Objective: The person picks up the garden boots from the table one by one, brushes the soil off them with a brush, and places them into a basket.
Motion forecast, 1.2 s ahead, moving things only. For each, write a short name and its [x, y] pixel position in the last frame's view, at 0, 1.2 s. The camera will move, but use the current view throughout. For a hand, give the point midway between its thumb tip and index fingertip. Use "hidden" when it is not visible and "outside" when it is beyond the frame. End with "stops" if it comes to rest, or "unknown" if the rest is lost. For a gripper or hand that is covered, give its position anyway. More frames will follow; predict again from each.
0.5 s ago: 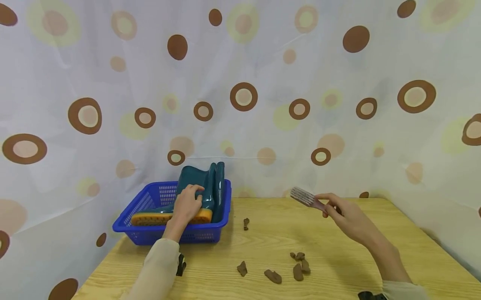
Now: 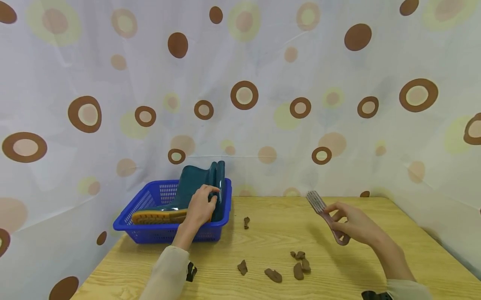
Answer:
brown-handled scrubbing brush: [326, 217] [337, 240]
left hand: [225, 192] [239, 204]
right hand: [327, 215] [339, 244]

